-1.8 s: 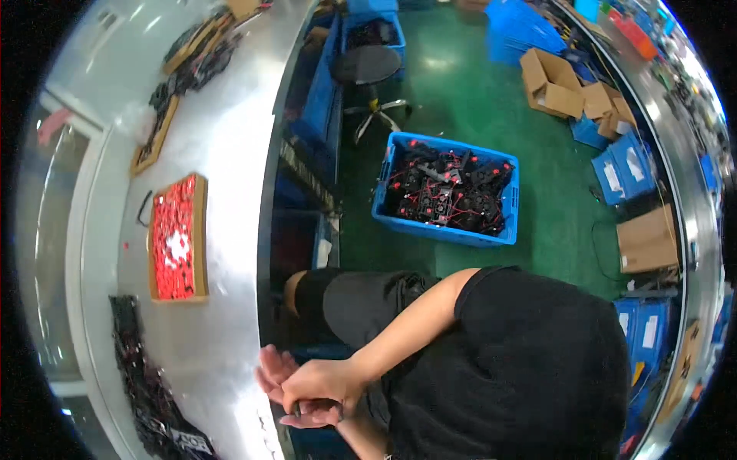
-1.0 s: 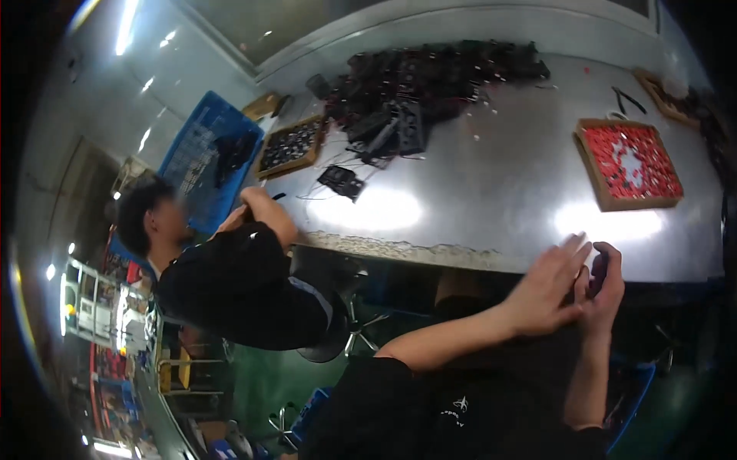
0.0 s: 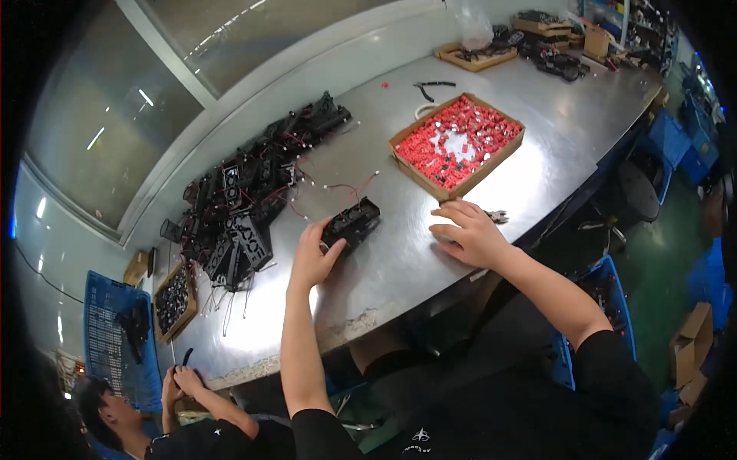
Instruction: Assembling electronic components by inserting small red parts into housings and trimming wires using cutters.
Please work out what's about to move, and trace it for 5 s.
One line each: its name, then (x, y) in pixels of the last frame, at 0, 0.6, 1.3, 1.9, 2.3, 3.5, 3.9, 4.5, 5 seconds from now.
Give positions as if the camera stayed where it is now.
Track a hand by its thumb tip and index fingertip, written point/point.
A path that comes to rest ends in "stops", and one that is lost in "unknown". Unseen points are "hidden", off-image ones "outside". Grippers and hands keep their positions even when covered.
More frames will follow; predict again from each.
black plastic fan housing with wires: (349, 225) (264, 223) (302, 202) (321, 212) (325, 220) (320, 228) (322, 225) (329, 227) (318, 225)
left hand: (339, 243)/(327, 219) (295, 224)/(320, 204) (318, 244)/(326, 213) (307, 234)/(337, 222) (307, 239)/(341, 231) (298, 243)/(336, 235) (302, 248)/(326, 227) (308, 255)/(332, 236) (296, 248)/(326, 228)
right hand: (445, 243)/(437, 229) (477, 143)/(474, 134) (354, 224)/(351, 211) (348, 217)/(347, 205) (348, 222)/(347, 211) (345, 232)/(339, 221) (343, 231)/(337, 217) (339, 233)/(344, 223) (344, 226)/(344, 215)

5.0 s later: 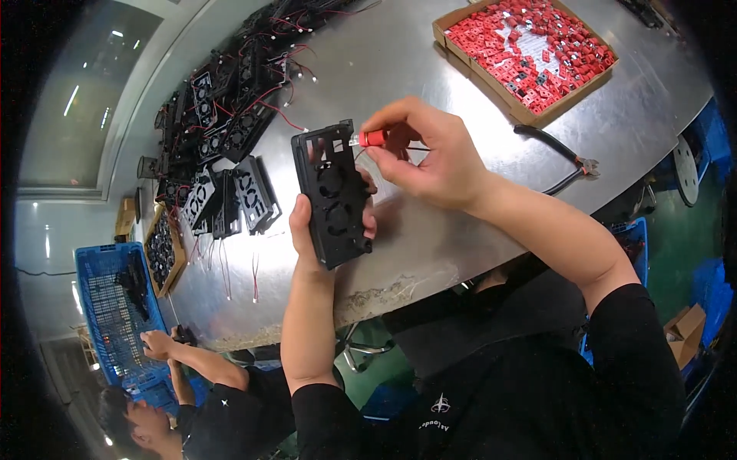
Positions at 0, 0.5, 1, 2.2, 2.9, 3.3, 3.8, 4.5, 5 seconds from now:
black plastic fan housing with wires: (332, 194) (350, 203) (348, 202) (356, 182) (357, 170) (356, 169) (367, 173) (367, 172) (377, 181)
red terminal connector with metal pin: (372, 139) (366, 158) (362, 155) hidden (383, 144) (380, 132) (373, 144) (372, 145) (380, 160)
left hand: (292, 197)/(339, 151) (312, 205)/(370, 172) (312, 197)/(363, 170) (374, 207)/(342, 144) (378, 199)/(321, 135) (380, 199)/(322, 143) (388, 204)/(332, 153) (381, 202)/(340, 156) (385, 208)/(355, 167)
right hand: (373, 158)/(372, 139) (372, 168)/(365, 151) (373, 165)/(365, 148) (369, 139)/(362, 143) (385, 134)/(374, 138) (388, 128)/(377, 125) (382, 132)/(363, 135) (383, 131)/(375, 134) (390, 155)/(383, 139)

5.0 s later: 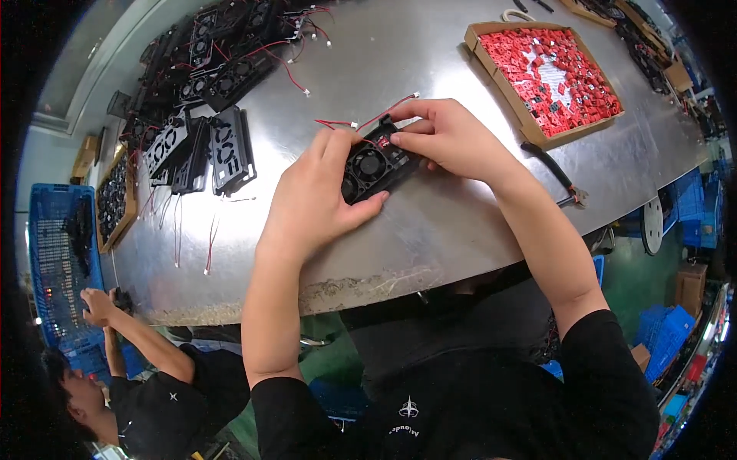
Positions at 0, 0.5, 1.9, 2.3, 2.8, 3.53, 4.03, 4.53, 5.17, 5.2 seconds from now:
black plastic fan housing with wires: (373, 163) (374, 171) (386, 187) (385, 180) (423, 149) (438, 157) (430, 163) stops
red terminal connector with metal pin: (382, 141) (386, 150) (405, 172) (402, 168) (423, 160) (452, 149) (451, 155) (448, 154) (454, 155) (455, 154)
left hand: (377, 193)/(355, 143) (375, 199)/(355, 142) (397, 212)/(390, 158) (395, 207)/(391, 153) (431, 178)/(432, 129) (450, 187)/(448, 135) (443, 193)/(446, 139) (440, 197)/(444, 136) (446, 193)/(447, 137) (446, 193)/(447, 137)
right hand: (394, 139)/(386, 122) (392, 125)/(379, 122) (386, 111)/(374, 139) (397, 94)/(399, 101) (485, 78)/(480, 70) (531, 79)/(531, 71) (529, 81)/(530, 72) (527, 89)/(527, 78) (493, 119)/(496, 108) (496, 117)/(498, 107)

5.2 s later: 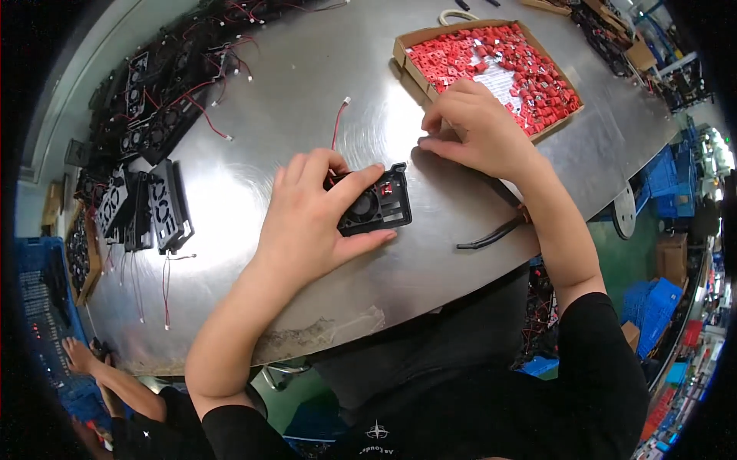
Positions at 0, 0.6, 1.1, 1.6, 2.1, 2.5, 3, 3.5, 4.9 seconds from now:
black plastic fan housing with wires: (365, 202) (366, 202) (369, 203) (368, 203) (372, 202) (370, 204) (374, 203) (349, 180) (349, 178)
small red square retaining piece: hidden hidden (417, 152) (415, 155) (409, 144) (394, 191) (397, 184) (369, 164) (369, 163)
left hand: (381, 232)/(376, 172) (382, 234)/(377, 171) (382, 233)/(380, 172) (382, 235)/(378, 173) (384, 231)/(381, 170) (385, 233)/(379, 171) (387, 233)/(383, 170) (370, 205)/(354, 149) (370, 204)/(356, 149)
right hand: (435, 137)/(436, 125) (434, 148)/(430, 139) (431, 150)/(422, 140) (431, 156)/(418, 141) (423, 156)/(418, 149) (409, 193)/(404, 185) (428, 197)/(410, 187) (466, 248)/(443, 158) (472, 205)/(463, 172)

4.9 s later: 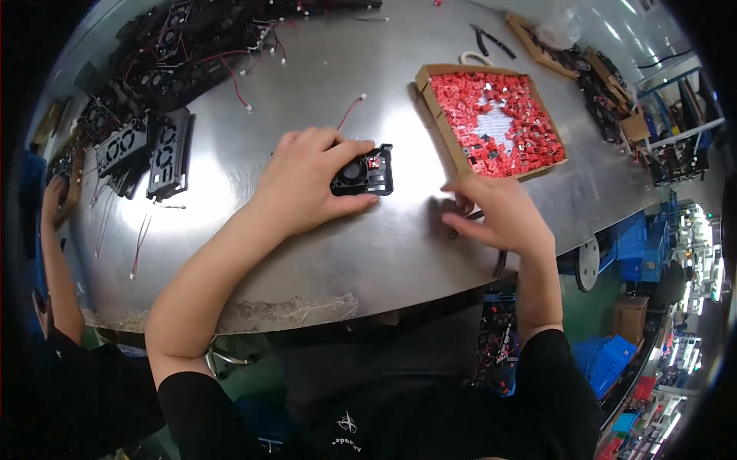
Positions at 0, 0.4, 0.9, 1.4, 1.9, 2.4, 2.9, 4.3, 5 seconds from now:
black plastic fan housing with wires: (352, 171) (355, 171) (355, 169) (354, 171) (356, 168) (352, 166) (357, 171) (375, 212) (374, 212)
black-handled wire cutters: (484, 232) (492, 240) (457, 239) (459, 225) (466, 362) (433, 375) (416, 387) (459, 176) (456, 178)
small red square retaining piece: (373, 163) (374, 159) (375, 161) (374, 161) (377, 161) (370, 160) (376, 162) (398, 204) (398, 206)
left hand: (366, 199)/(365, 148) (368, 198)/(367, 147) (368, 198)/(366, 148) (370, 199)/(366, 149) (367, 197)/(363, 148) (365, 194)/(362, 146) (368, 197)/(364, 146) (381, 240)/(389, 190) (380, 237)/(388, 189)
right hand: (453, 222)/(451, 191) (463, 290)/(479, 237) (435, 230)/(434, 206) (402, 227)/(417, 183) (467, 325)/(417, 302) (437, 324)/(432, 336) (429, 402)/(412, 367) (544, 155)/(462, 157) (533, 179)/(444, 162)

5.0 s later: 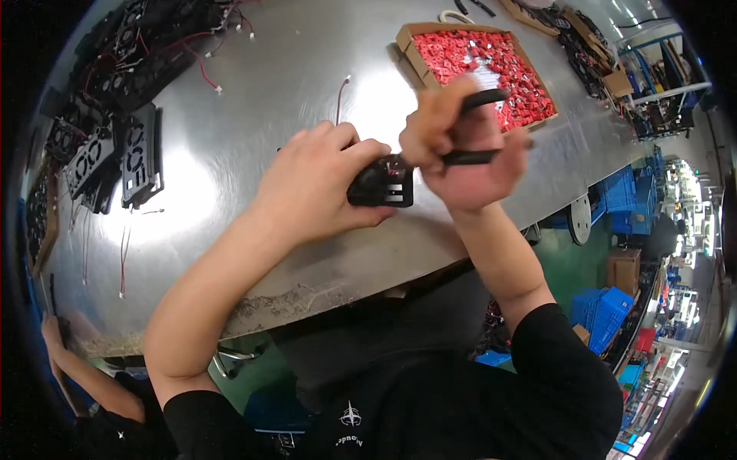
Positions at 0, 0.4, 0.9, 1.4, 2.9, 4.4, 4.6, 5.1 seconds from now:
black plastic fan housing with wires: (368, 182) (371, 180) (375, 181) (377, 181) (373, 185) (362, 163) (360, 166) (348, 176)
black-handled wire cutters: (461, 136) (438, 140) (425, 138) (426, 121) (448, 137) (441, 115) (442, 132) (427, 116)
small red square retaining piece: (394, 172) (396, 169) (400, 167) (402, 169) (400, 183) (382, 148) (379, 151) (372, 164)
left hand: (378, 208)/(381, 155) (381, 205)/(373, 157) (387, 207)/(377, 158) (386, 211)/(359, 156) (372, 209)/(362, 155) (371, 187)/(343, 142) (369, 193)/(341, 144) (350, 208)/(337, 144)
right hand: (547, 132)/(447, 119) (496, 137)/(414, 109) (483, 120)/(407, 94) (491, 82)/(409, 125) (535, 115)/(451, 160) (525, 124)/(406, 92) (512, 138)/(411, 128) (407, 131)/(397, 91)

